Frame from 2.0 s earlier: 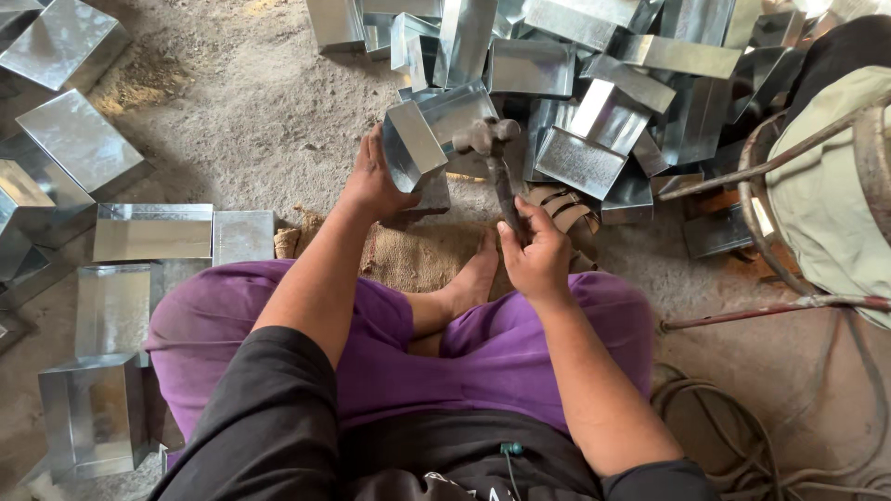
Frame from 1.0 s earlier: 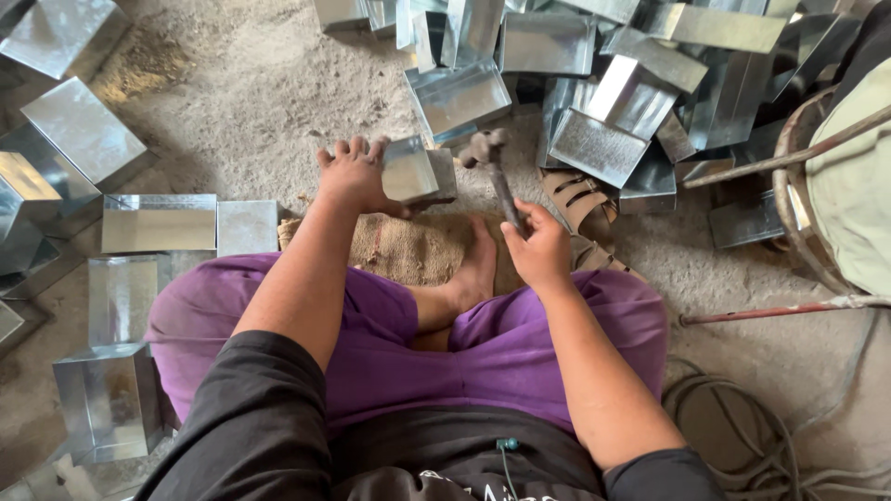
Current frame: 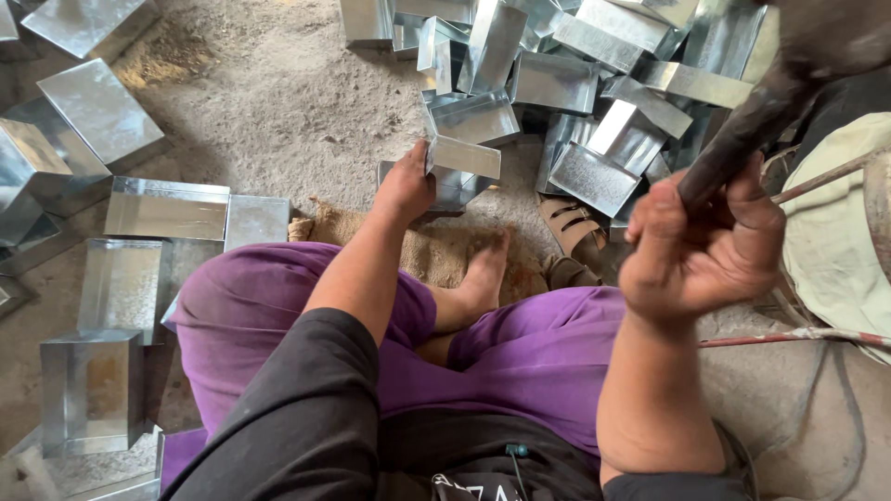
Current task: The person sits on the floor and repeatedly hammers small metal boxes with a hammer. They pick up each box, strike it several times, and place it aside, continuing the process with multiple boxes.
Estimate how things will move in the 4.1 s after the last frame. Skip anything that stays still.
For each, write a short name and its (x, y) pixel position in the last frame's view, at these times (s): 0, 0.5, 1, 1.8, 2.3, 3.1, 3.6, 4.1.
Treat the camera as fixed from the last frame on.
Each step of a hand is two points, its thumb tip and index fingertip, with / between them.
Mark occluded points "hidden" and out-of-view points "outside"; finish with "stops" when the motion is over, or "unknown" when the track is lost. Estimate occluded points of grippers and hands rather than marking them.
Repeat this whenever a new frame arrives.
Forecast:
ball-peen hammer: (759, 111) (479, 138) (495, 154) (497, 183) (483, 211) (482, 213) (486, 217) (446, 223)
open sheet-metal box: (462, 170) (462, 172) (461, 176) (405, 173) (399, 187) (367, 176) (387, 182) (412, 168)
left hand: (424, 177)/(422, 142) (430, 180)/(430, 149) (424, 174)/(427, 148) (402, 168)/(414, 158) (394, 171)/(385, 148) (407, 216)/(389, 139) (396, 227)/(395, 142) (408, 228)/(388, 125)
right hand: (661, 206)/(698, 179) (494, 196)/(505, 165) (499, 206)/(511, 174) (503, 225)/(513, 203) (483, 238)/(490, 219) (481, 240)/(490, 224) (483, 242)/(491, 227) (444, 256)/(457, 226)

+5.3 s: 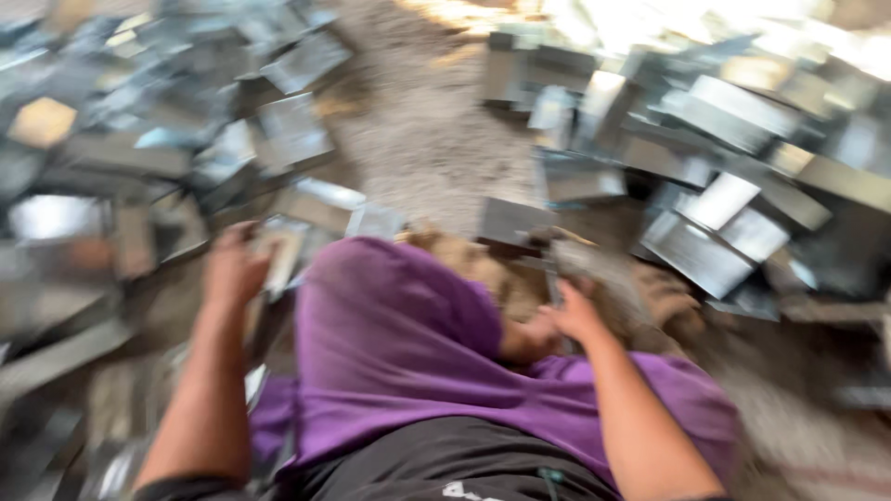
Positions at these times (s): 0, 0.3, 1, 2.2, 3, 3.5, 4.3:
ball-peen hammer: (553, 271) (567, 261) (550, 266) (558, 252) (542, 233) (555, 233) (593, 228)
open sheet-metal box: (318, 236) (318, 236) (310, 246) (481, 187) (492, 196) (494, 196) (487, 215)
left hand: (278, 236)/(255, 218) (327, 267)/(307, 248) (333, 283)/(330, 252) (482, 211)/(489, 211) (480, 238)/(496, 174) (478, 238)/(494, 171) (505, 205)/(476, 181)
right hand: (541, 308)/(560, 277) (555, 294)/(567, 283) (544, 300)/(551, 285) (546, 279)/(555, 261) (546, 282)/(559, 258) (551, 284)/(561, 265) (576, 264)/(581, 261)

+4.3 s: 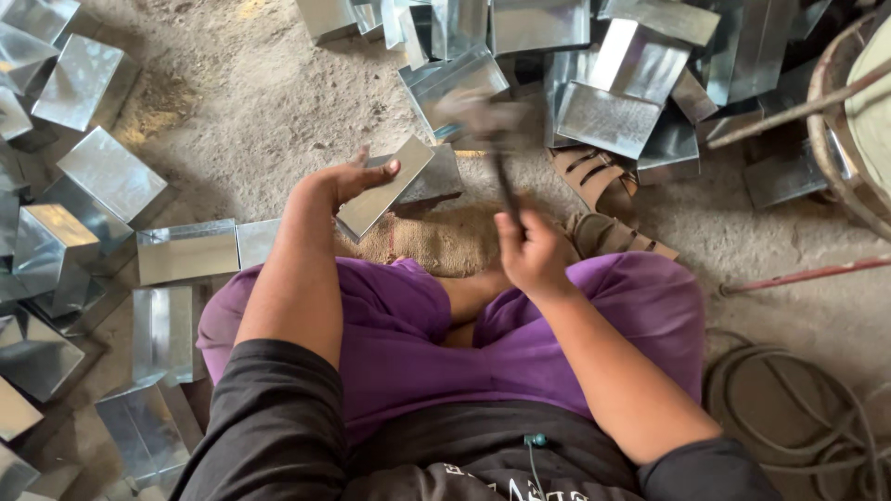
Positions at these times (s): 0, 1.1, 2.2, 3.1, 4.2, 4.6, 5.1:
ball-peen hammer: (500, 164) (473, 164) (485, 172) (491, 165) (438, 91) (415, 133) (526, 160)
open sheet-metal box: (384, 188) (399, 129) (364, 193) (393, 182) (438, 151) (437, 155) (423, 196)
left hand: (398, 168)/(358, 146) (422, 183)/(362, 113) (377, 179)/(366, 190) (377, 163)/(371, 158) (407, 164)/(401, 140) (407, 166)/(396, 136) (402, 173)/(409, 151)
right hand: (498, 215)/(502, 207) (497, 226)/(504, 206) (490, 223)/(488, 223) (503, 215)/(504, 225) (474, 175)/(477, 130) (461, 176)/(459, 135) (531, 222)/(528, 210)

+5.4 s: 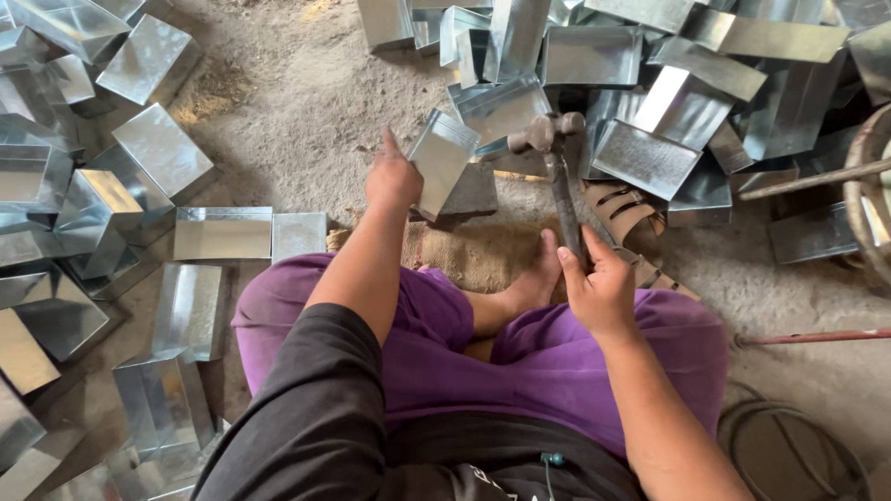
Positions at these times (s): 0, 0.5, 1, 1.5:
ball-peen hammer: (560, 184) (471, 222) (514, 207) (514, 210)
open sheet-metal box: (439, 163) (433, 151) (429, 164) (421, 183)
left hand: (411, 164)/(390, 132) (395, 161)/(395, 149) (397, 174)/(394, 154) (391, 163)/(395, 152)
right hand: (561, 248)/(572, 221) (503, 262)/(504, 233) (529, 258)/(537, 232) (525, 257)/(533, 239)

